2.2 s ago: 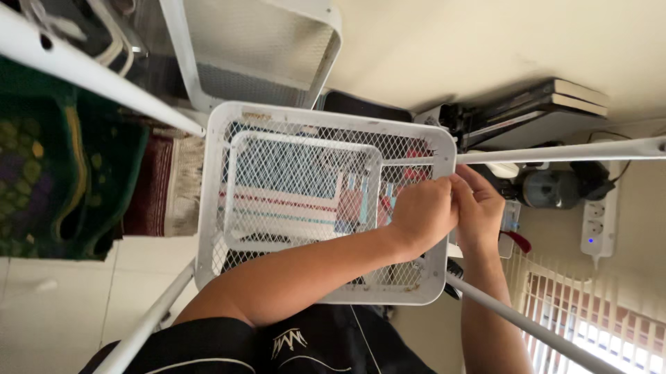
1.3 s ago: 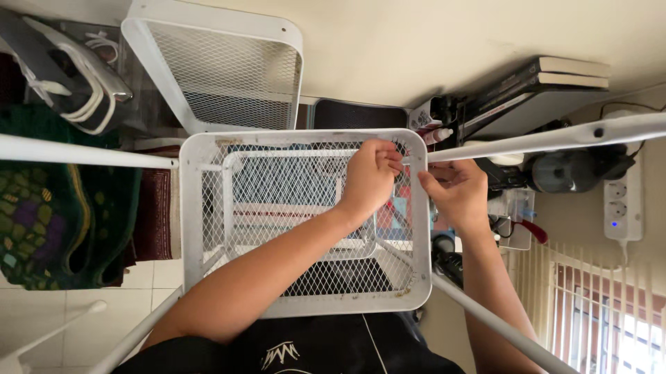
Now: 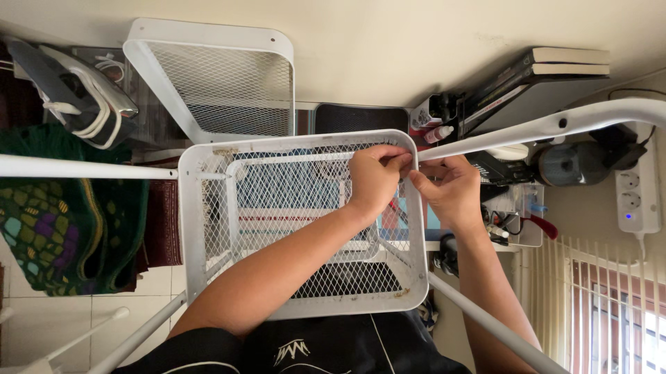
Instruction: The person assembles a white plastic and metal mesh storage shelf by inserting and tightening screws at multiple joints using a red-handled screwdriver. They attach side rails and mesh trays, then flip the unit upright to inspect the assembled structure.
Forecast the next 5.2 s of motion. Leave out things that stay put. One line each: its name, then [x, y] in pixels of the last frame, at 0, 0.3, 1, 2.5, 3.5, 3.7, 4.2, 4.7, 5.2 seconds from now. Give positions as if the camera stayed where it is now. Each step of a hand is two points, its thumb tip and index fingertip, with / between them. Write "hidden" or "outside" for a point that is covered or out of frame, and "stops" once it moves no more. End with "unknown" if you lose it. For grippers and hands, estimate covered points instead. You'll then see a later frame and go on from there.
left hand: [408, 156]/[411, 153] [412, 154]/[413, 156] [407, 154]/[412, 147] [412, 157]/[408, 150] [412, 157]/[404, 148] [414, 155]/[404, 148] [410, 157]/[405, 147] [410, 153]/[403, 147] [405, 156]/[397, 139]

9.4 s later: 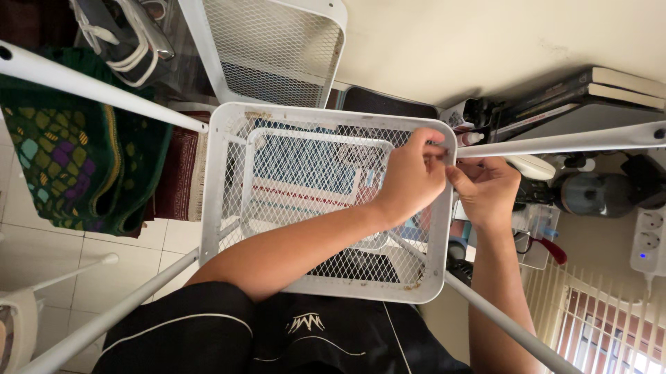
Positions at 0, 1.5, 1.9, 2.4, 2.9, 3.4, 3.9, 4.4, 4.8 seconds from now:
red-handled screwdriver: hidden hidden hidden hidden [458, 247] [479, 265] [497, 276] [496, 267] [485, 267]
left hand: [437, 160]/[440, 142] [307, 231]/[307, 225] [268, 277]/[268, 284] [377, 268]/[387, 258] [457, 283]/[450, 270] [455, 287]/[455, 274] [452, 277]/[443, 270] [441, 275]/[434, 271] [445, 285]/[439, 274]
right hand: [449, 168]/[459, 155] [453, 166]/[461, 156] [482, 175]/[479, 168] [401, 210]/[411, 197] [463, 258]/[458, 245] [486, 274]/[485, 260] [492, 280]/[495, 266] [486, 274]/[488, 262] [489, 273]/[496, 262]

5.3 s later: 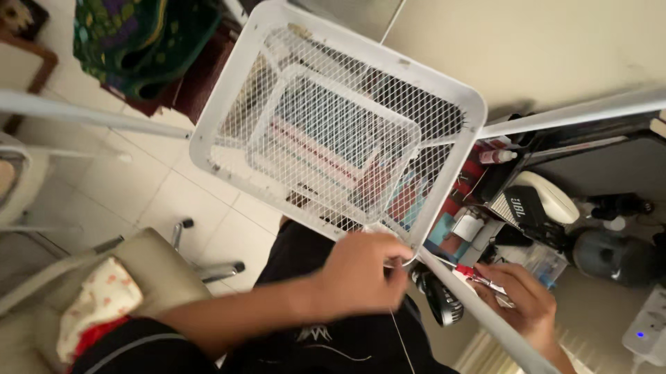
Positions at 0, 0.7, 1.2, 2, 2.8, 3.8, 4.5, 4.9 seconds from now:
red-handled screwdriver: [467, 272] [461, 283] [448, 282] [453, 269] [428, 269] [479, 254] [493, 158] [498, 156]
left hand: [400, 270]/[404, 259] [399, 260]/[394, 257] [394, 255]/[391, 253] [393, 257]/[395, 251] [394, 250]/[399, 246] [398, 250]/[405, 241] [428, 126]/[429, 126] [435, 124]/[437, 125]
right hand: [477, 281]/[483, 263] [466, 303]/[470, 278] [449, 301]/[451, 279] [458, 274]/[467, 265] [440, 274]/[428, 265] [461, 257]/[452, 242] [491, 173]/[506, 162] [498, 170]/[511, 158]

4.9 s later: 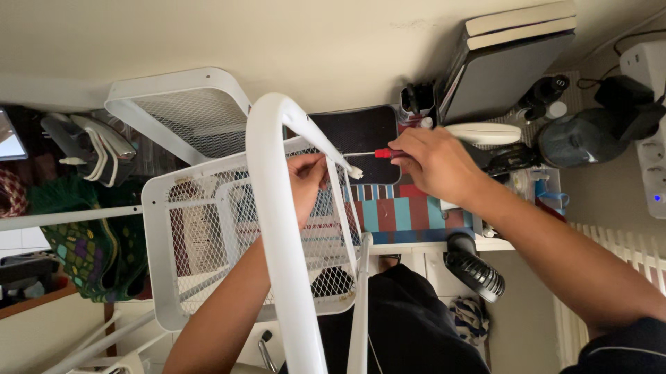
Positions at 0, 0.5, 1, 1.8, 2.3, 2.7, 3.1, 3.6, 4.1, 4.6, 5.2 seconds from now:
red-handled screwdriver: [385, 154] [382, 150] [382, 146] [378, 147] [380, 148] [380, 149] [378, 150] [381, 150] [383, 151] [381, 147] [381, 140]
right hand: [397, 163]/[395, 149] [387, 145]/[396, 156] [388, 159]/[390, 142] [382, 143]/[393, 160] [380, 154]/[384, 160] [381, 148]/[390, 158] [382, 153]/[391, 165] [386, 154]/[391, 154] [375, 142]/[396, 165] [387, 147]/[387, 146] [381, 153]/[393, 139]

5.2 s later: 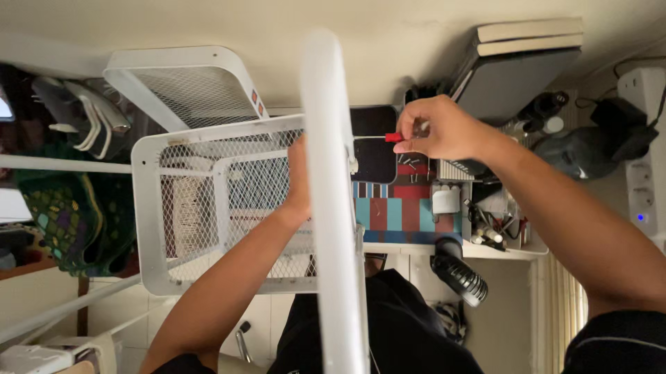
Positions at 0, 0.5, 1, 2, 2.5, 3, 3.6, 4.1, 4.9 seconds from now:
red-handled screwdriver: [394, 137] [393, 146] [399, 182] hidden hidden [405, 204] [405, 204] hidden hidden
small silver screw: hidden hidden hidden hidden hidden hidden hidden [480, 242] [227, 357]
left hand: [340, 145]/[341, 145] [341, 141]/[341, 139] [308, 192]/[306, 186] [266, 328]/[260, 325] [247, 349]/[240, 347] [298, 333]/[294, 330] [314, 327]/[309, 327] [313, 318]/[311, 315] [211, 368]/[206, 364]
right hand: [393, 150]/[406, 138] [394, 139]/[391, 158] [400, 204]/[407, 185] [417, 185]/[424, 180] [418, 197]/[426, 189] [429, 169]/[437, 158] [427, 151]/[435, 142] [525, 216]/[473, 183] [230, 321]/[200, 316]

